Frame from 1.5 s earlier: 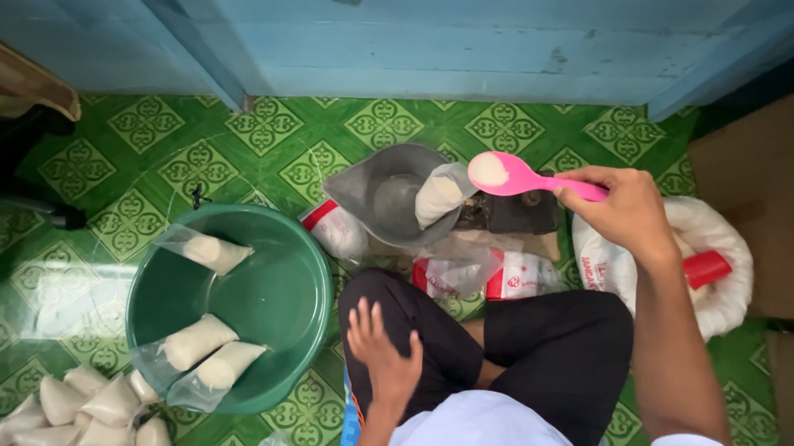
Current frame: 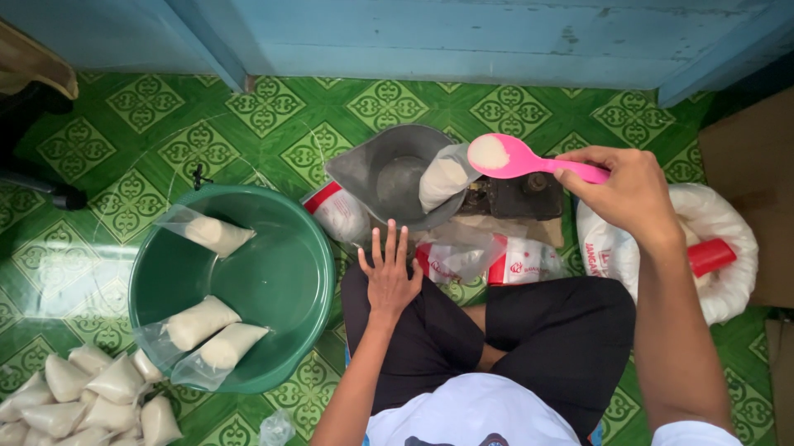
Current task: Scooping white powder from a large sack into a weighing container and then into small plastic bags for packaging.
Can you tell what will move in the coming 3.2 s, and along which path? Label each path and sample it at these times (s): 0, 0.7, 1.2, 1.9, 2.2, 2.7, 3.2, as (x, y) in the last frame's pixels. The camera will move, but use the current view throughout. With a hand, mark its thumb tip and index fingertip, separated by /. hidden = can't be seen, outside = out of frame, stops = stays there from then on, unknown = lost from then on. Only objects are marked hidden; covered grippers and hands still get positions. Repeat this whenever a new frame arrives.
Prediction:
pink plastic spoon: (521, 160) (524, 158) (524, 159) (525, 159) (525, 160) (507, 165) (487, 163)
right hand: (566, 173)/(563, 162) (568, 171)/(567, 161) (568, 173)/(567, 162) (570, 173)/(568, 162) (568, 173)/(566, 161) (547, 170)/(540, 161) (513, 168)/(517, 157)

